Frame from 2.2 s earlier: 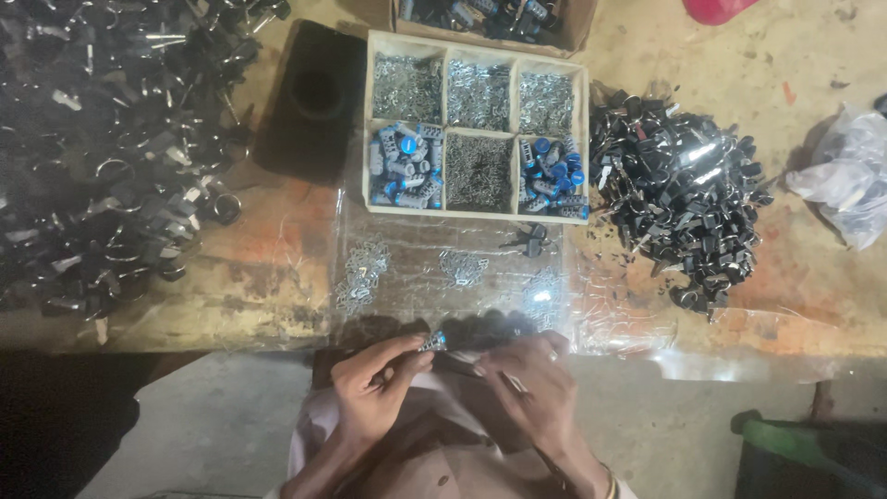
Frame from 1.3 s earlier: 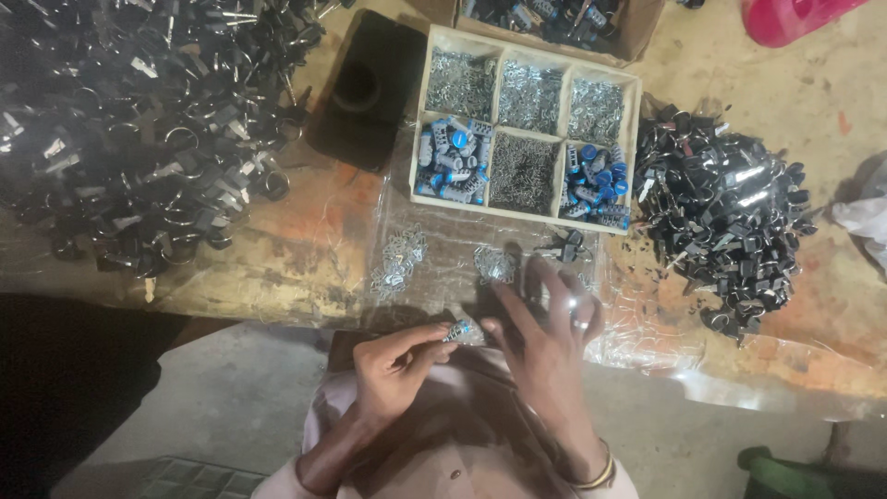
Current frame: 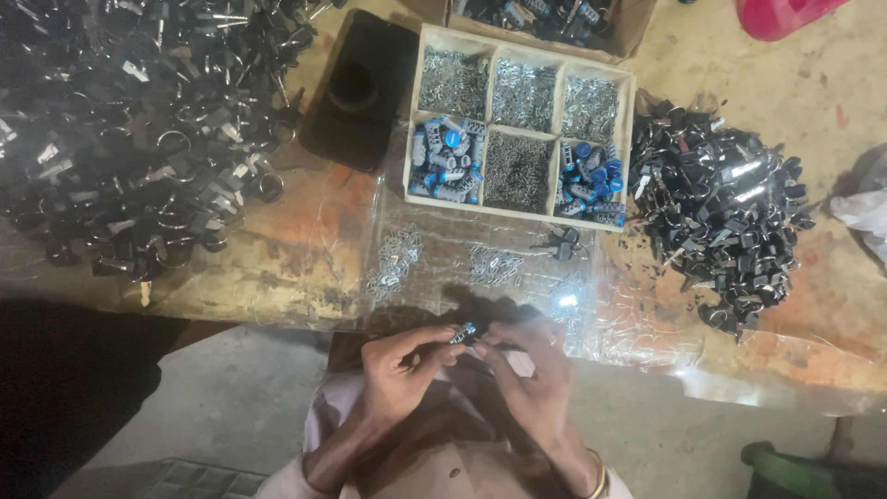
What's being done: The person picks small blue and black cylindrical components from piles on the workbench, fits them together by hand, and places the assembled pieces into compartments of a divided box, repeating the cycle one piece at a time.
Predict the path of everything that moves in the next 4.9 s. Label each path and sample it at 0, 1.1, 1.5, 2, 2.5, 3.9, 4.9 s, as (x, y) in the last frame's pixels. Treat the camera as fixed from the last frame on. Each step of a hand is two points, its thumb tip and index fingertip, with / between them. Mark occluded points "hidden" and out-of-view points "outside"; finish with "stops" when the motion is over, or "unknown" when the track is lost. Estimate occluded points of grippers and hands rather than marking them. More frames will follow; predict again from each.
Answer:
blue-capped lock cylinder: (463, 333) (463, 333) (464, 334) (466, 335) (461, 332) (451, 334) (444, 332)
left hand: (451, 350)/(449, 328) (452, 350)/(451, 329) (456, 350)/(453, 329) (454, 348)/(452, 330) (451, 351)/(448, 329) (439, 349)/(435, 332) (437, 348)/(429, 330)
right hand: (488, 347)/(496, 329) (497, 365)/(496, 356) (487, 346)/(486, 336) (502, 340)/(511, 303) (499, 362)/(497, 351) (470, 344)/(467, 328) (477, 362)/(498, 306)

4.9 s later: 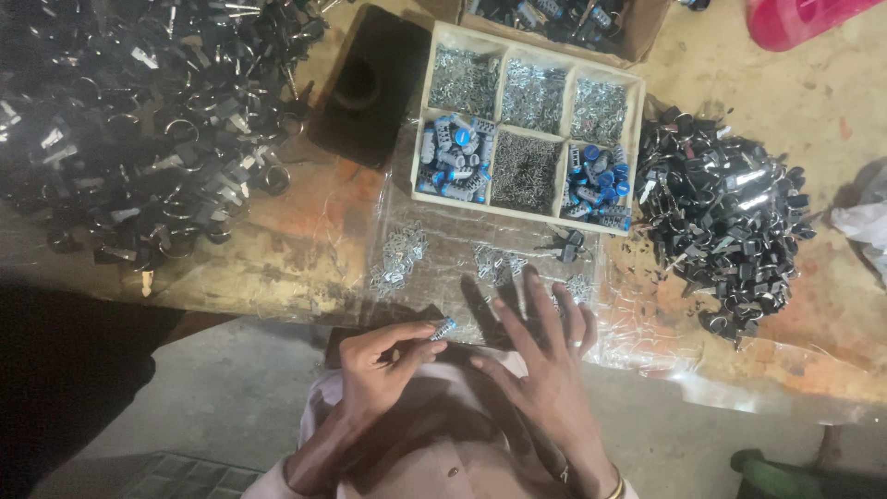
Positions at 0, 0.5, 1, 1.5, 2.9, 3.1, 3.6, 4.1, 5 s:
blue-capped lock cylinder: (442, 330) (446, 329) (451, 328) (457, 337) (461, 328) (465, 332) (466, 353) (482, 339) hidden
pair of black-headed keys: (567, 245) (567, 245) (567, 245) (567, 245) (567, 245) (567, 245) (574, 244) (529, 318) hidden
left hand: (434, 346)/(427, 327) (433, 345)/(430, 326) (438, 344)/(435, 326) (445, 349)/(441, 331) (447, 348)/(447, 332) (446, 354)/(453, 339) (469, 363)/(464, 340) (477, 349)/(473, 330) (467, 364)/(469, 364)
right hand: (475, 361)/(498, 305) (499, 362)/(491, 345) (462, 343)/(473, 325) (531, 336)/(551, 306) (470, 347)/(480, 328) (476, 351)/(483, 321) (566, 256)/(580, 236) (538, 313)/(544, 299) (770, 293)/(777, 276)

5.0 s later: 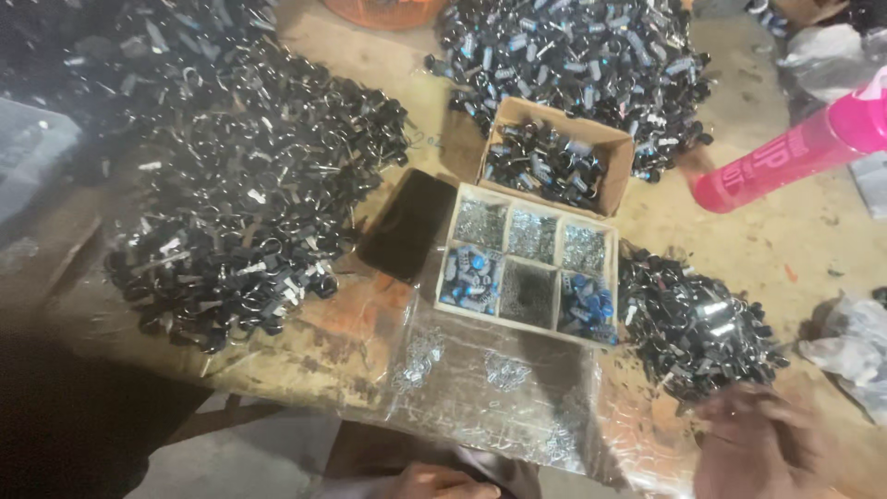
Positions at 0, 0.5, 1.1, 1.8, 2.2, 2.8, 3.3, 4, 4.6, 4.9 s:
blue-capped lock cylinder: hidden hidden hidden hidden (526, 266) (529, 288) (528, 297) (534, 295) (527, 299) (527, 302)
pair of black-headed keys: hidden hidden (621, 381) hidden hidden (587, 364) stops
left hand: (478, 492)/(479, 493) (492, 472)/(497, 452) (575, 327)/(562, 313) (593, 322)/(579, 308) (529, 276)/(526, 257) (521, 299)/(523, 277) (524, 305)/(526, 287) (524, 309)/(524, 291) stops
right hand: (756, 421)/(758, 405) (699, 403)/(706, 391) (613, 393)/(611, 371) (580, 400)/(567, 377) (528, 315)/(528, 299) (548, 288)/(547, 283) (542, 301)/(535, 292) (545, 308)/(547, 296) (542, 303)/(537, 293) (539, 306)/(537, 293)

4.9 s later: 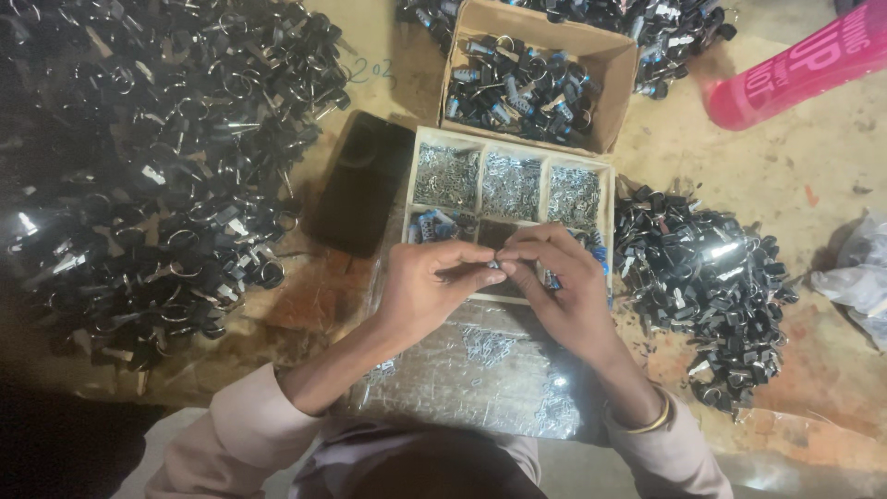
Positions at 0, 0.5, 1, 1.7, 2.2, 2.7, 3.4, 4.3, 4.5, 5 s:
right hand: (508, 268)/(505, 254) (509, 274)/(500, 259) (504, 276)/(499, 265) (511, 268)/(508, 255) (516, 266)/(514, 251) (535, 241)/(538, 233) (518, 267)/(512, 257) (514, 266)/(503, 256) (518, 269)/(503, 252) (579, 325)/(584, 304)

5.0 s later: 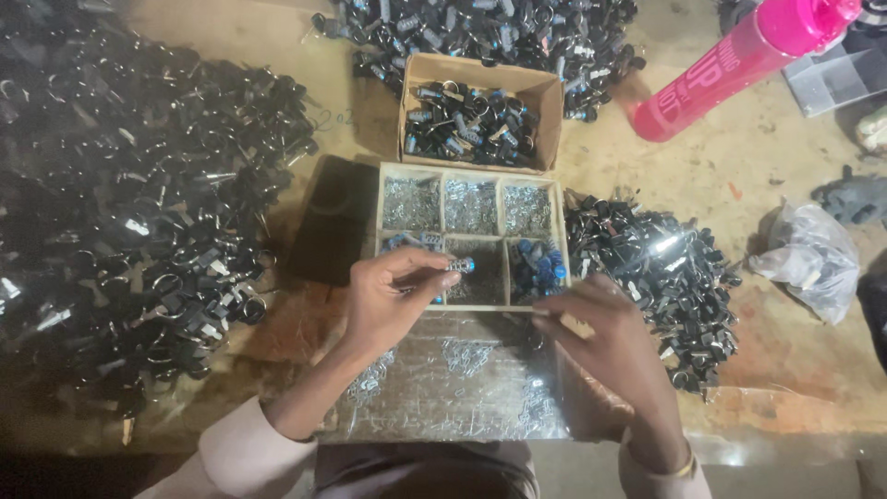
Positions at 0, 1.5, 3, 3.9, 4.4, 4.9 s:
blue-capped lock cylinder: (460, 265) (385, 457) (474, 473) (443, 447) (451, 444) (456, 445)
left hand: (452, 277)/(449, 263) (383, 472)/(372, 447) (471, 490)/(469, 464) (438, 465)/(431, 442) (446, 462)/(436, 440) (447, 464)/(444, 441)
right hand: (541, 320)/(542, 301) (401, 426)/(410, 377) (492, 477)/(489, 463) (515, 463)/(542, 414) (512, 463)/(512, 453) (474, 464)/(485, 444)

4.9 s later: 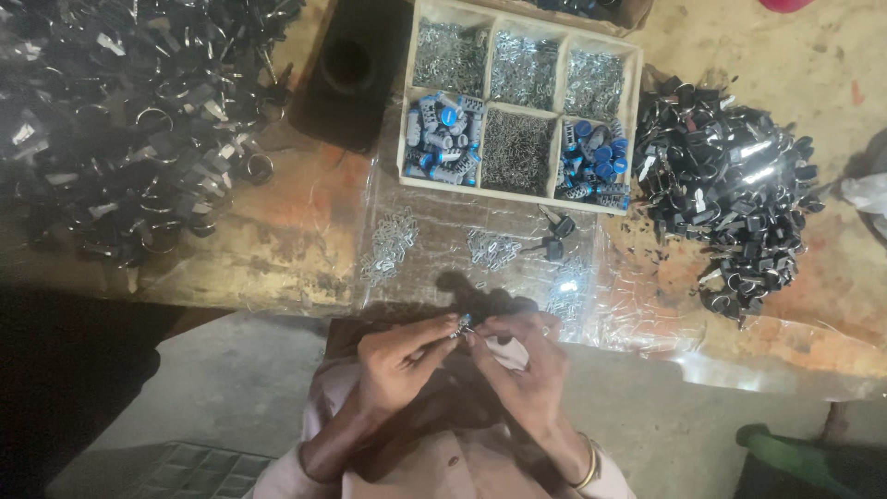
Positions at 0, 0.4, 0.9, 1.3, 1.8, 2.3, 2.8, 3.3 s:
blue-capped lock cylinder: (460, 326) (471, 337) (452, 320) (455, 319) (394, 315) (405, 316) (451, 319) (447, 315)
left hand: (450, 342)/(449, 321) (462, 353)/(459, 332) (444, 334)/(438, 316) (444, 334)/(442, 311) (390, 331)/(379, 313) (403, 331)/(393, 310) (445, 335)/(441, 311) (439, 332)/(432, 310)
right hand: (476, 345)/(490, 328) (499, 356)/(508, 319) (484, 345)/(479, 332) (472, 335)/(471, 306) (422, 320)/(410, 281) (464, 347)/(448, 325) (470, 332)/(475, 322) (475, 337)/(485, 298)

